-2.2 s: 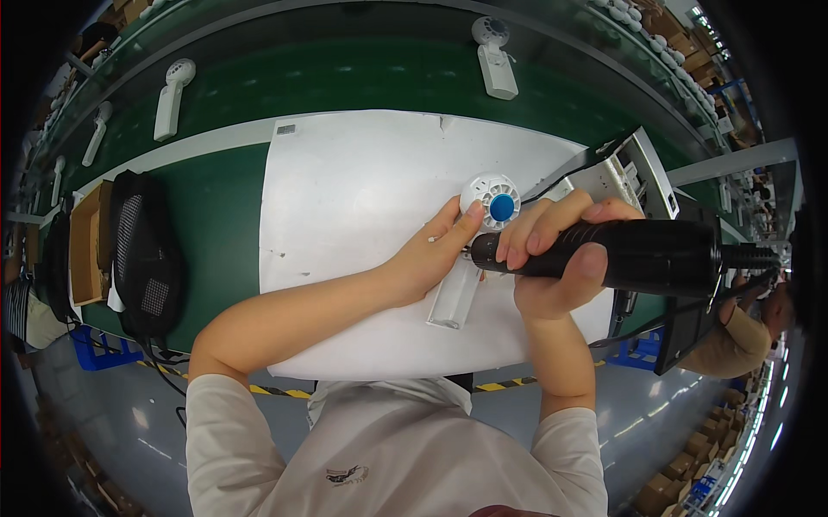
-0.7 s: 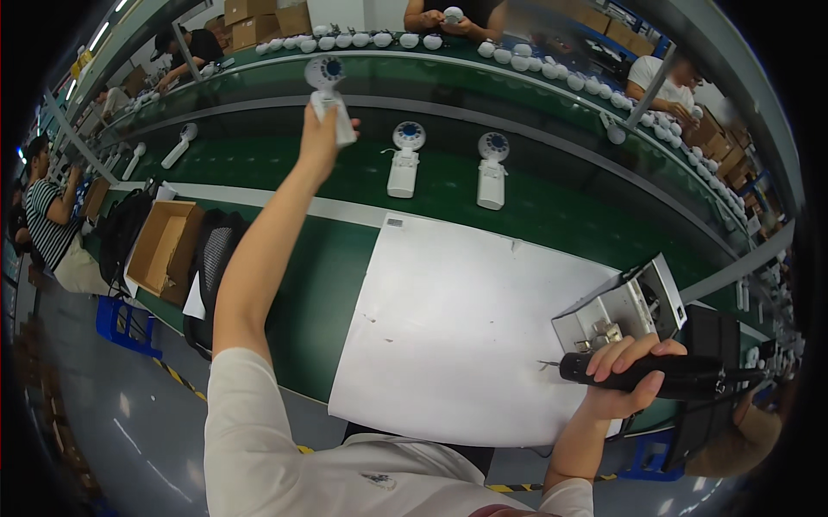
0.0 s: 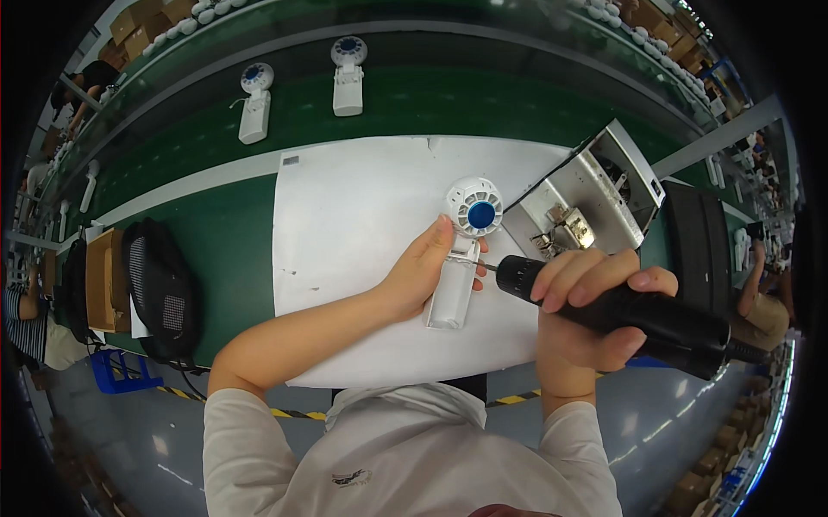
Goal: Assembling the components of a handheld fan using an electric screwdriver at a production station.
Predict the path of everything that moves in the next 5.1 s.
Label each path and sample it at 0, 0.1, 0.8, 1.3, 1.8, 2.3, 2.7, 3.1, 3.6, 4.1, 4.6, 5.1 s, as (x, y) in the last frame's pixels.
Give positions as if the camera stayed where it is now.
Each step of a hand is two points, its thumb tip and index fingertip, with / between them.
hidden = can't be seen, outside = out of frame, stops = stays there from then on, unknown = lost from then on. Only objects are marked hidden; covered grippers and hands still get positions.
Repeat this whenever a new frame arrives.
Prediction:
black electric screwdriver: (618, 313) (603, 302) (576, 250) (664, 253) (573, 280) (578, 245) (596, 230) (520, 202) (563, 222) (555, 225) (561, 236) (567, 219)
white handheld fan: (462, 253) (463, 253) (455, 258) (456, 256) (452, 264) (463, 264) (458, 208) (331, 86) (243, 119) stops
left hand: (448, 217)/(476, 231) (448, 216)/(479, 233) (456, 225)/(481, 239) (463, 229)/(485, 240) (460, 226)/(488, 242) (453, 232)/(479, 245) (405, 174)/(419, 177) (330, 101)/(309, 76) (457, 243)/(462, 232) (453, 243)/(457, 238) (428, 247)/(450, 231) (431, 239)/(441, 241)
right hand: (641, 345)/(645, 274) (620, 339)/(626, 267) (580, 259)/(567, 212) (673, 231)/(667, 204) (587, 286)/(578, 234) (522, 259)/(541, 218) (535, 226)/(573, 202) (483, 221)/(517, 189) (531, 212)/(545, 190) (541, 199)/(540, 195) (533, 225)/(552, 194) (513, 225)/(544, 199)

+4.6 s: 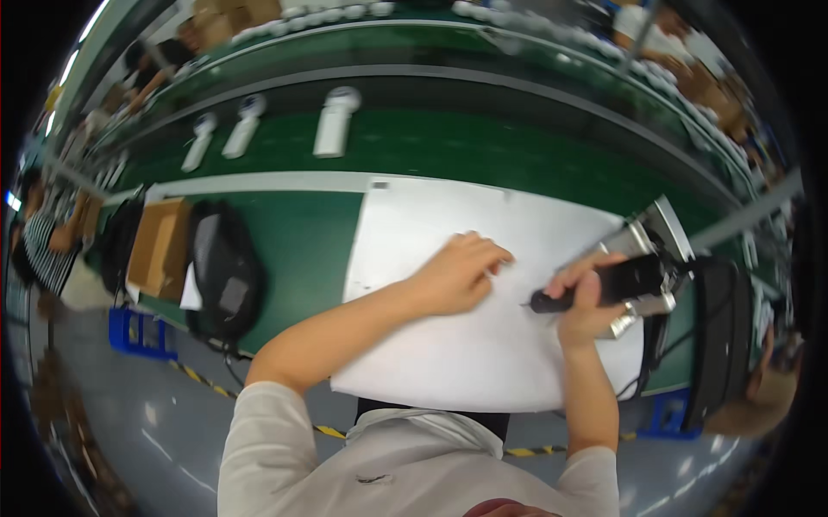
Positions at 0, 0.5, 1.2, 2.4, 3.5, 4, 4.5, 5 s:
black electric screwdriver: (605, 284) (609, 272) (604, 259) stops
left hand: (482, 279)/(505, 268) (486, 271)/(496, 275) stops
right hand: (584, 272)/(603, 247) (564, 270)/(594, 251) stops

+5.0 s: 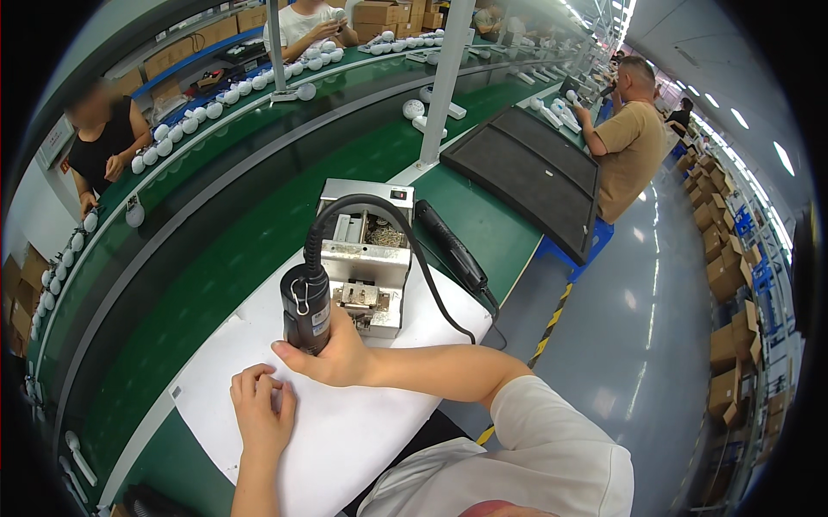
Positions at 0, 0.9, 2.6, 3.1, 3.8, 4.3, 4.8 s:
right hand: (281, 352)/(283, 307) (278, 353)/(282, 311) (284, 351)/(287, 317) (283, 349)/(288, 320) (282, 349)/(287, 326) (280, 356)/(282, 309) (287, 349)/(288, 325)

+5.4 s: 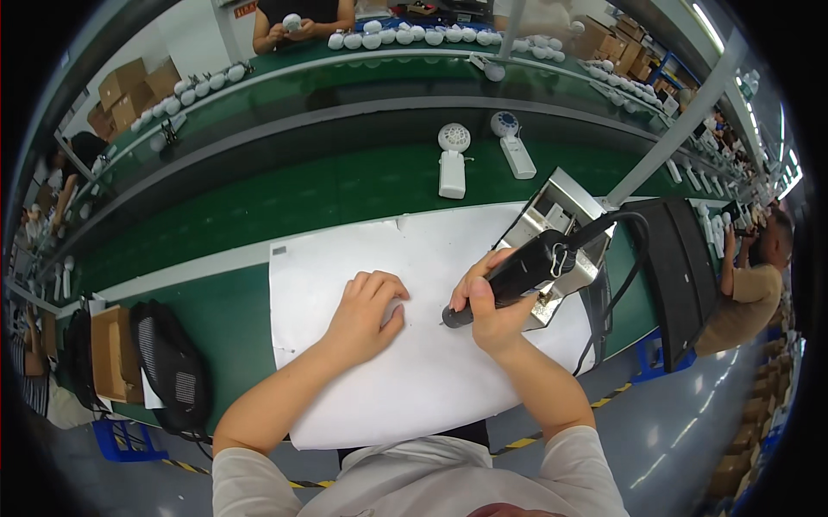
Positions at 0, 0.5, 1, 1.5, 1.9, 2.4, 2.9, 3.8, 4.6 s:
black electric screwdriver: (511, 278) (495, 265) (495, 261) (529, 275) (617, 276) (593, 285) (521, 301) (620, 292) (510, 295)
white handheld fan: (452, 160) (452, 160) (412, 173) (396, 268) (413, 299) (423, 307) (425, 308) (437, 308) (426, 315)
left hand: (397, 309)/(404, 297) (432, 215)/(432, 196) (407, 171)/(397, 159) (408, 258)/(398, 231) (439, 303)/(428, 264) (437, 290)/(435, 273) (435, 285)/(435, 275) (440, 284)/(440, 274) (429, 279)/(440, 278)
right hand: (470, 281)/(490, 258) (451, 284)/(474, 254) (452, 276)/(474, 251) (500, 270)/(514, 253) (640, 258)/(629, 232) (600, 266)/(596, 243) (536, 306)/(523, 264) (624, 270)/(625, 249) (503, 299)/(502, 266)

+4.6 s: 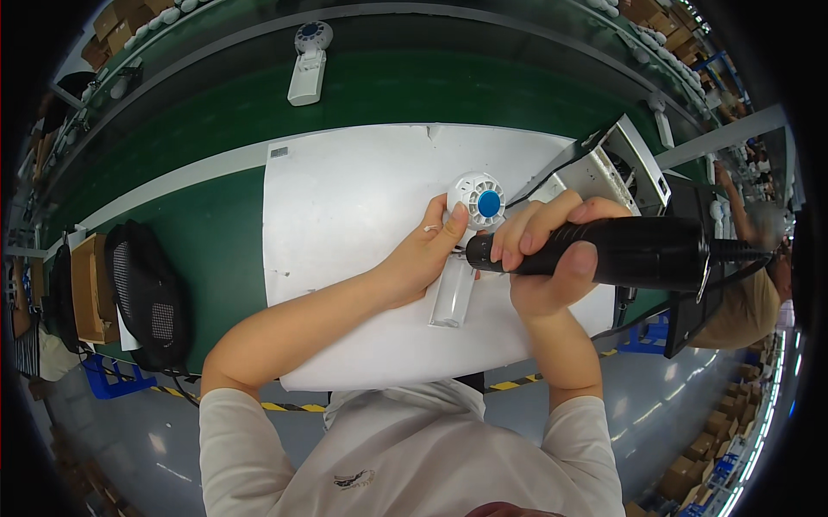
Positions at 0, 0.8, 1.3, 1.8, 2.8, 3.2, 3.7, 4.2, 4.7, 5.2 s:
black electric screwdriver: (591, 252) (673, 280) (614, 280) (606, 284) (636, 315) (596, 298) (608, 291) (667, 294) (642, 291) (654, 315)
white handheld fan: (463, 249) (477, 246) (468, 250) (467, 249) (479, 260) (465, 267) (477, 273) (242, 76) stops
white handheld fan: (308, 63) (308, 63) (308, 63) (308, 63) (308, 63) (308, 63) (308, 63) (308, 63) (150, 111) (127, 17)
left hand: (464, 203)/(471, 203) (485, 257)/(476, 213) (485, 257)/(477, 208) (480, 257)/(474, 209) (482, 264)/(485, 218) (481, 269)/(485, 214) (481, 262)/(480, 202) (243, 51)/(225, 57) (140, 128)/(131, 140) (168, 58)/(177, 54)
right hand: (588, 258)/(581, 212) (679, 271)/(683, 245) (632, 312)/(632, 252) (606, 303)/(609, 248) (664, 327)/(662, 267) (591, 318)/(596, 254) (630, 310)/(631, 261) (689, 297)/(687, 258) (667, 315)/(665, 262) (680, 342)/(676, 280)

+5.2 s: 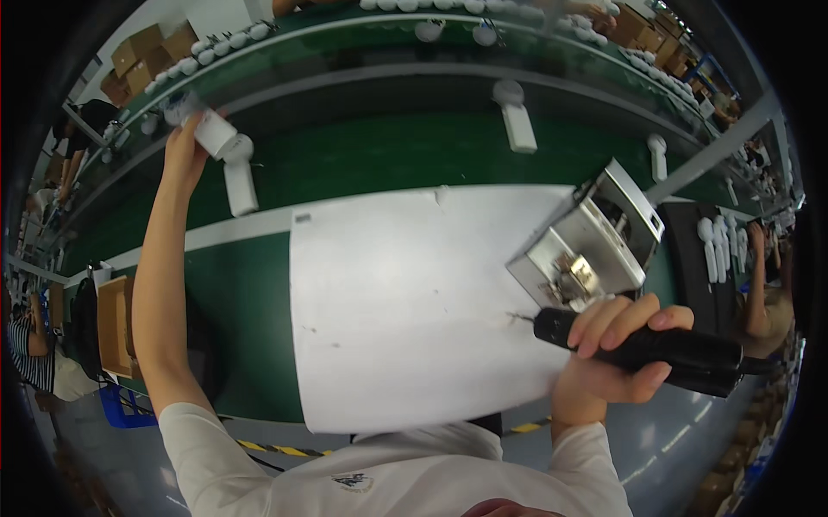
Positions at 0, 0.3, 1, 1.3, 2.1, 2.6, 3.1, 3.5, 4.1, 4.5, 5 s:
black electric screwdriver: (640, 349) (646, 368) (582, 333) (587, 340) (656, 310) (666, 298) (584, 336) (570, 330) (651, 324) (606, 350) hidden
white handheld fan: (203, 125) (419, 237) (471, 299) (473, 301) (472, 305) stops
left hand: (200, 115)/(207, 111) (415, 211)/(414, 192) (479, 285)/(469, 254) (483, 289)/(473, 257) (487, 287)/(471, 256) (487, 279)/(473, 255) (481, 277)/(476, 256) (483, 276)/(473, 260) (496, 311)/(482, 270) stops
right hand: (665, 369)/(659, 315) (679, 410)/(681, 345) (592, 373)/(601, 302) (603, 377)/(606, 306) (660, 302)/(657, 273) (677, 278)/(684, 265) (591, 354)/(595, 298) (561, 345)/(562, 295) (670, 332)/(669, 297) (628, 374)/(625, 323) unknown

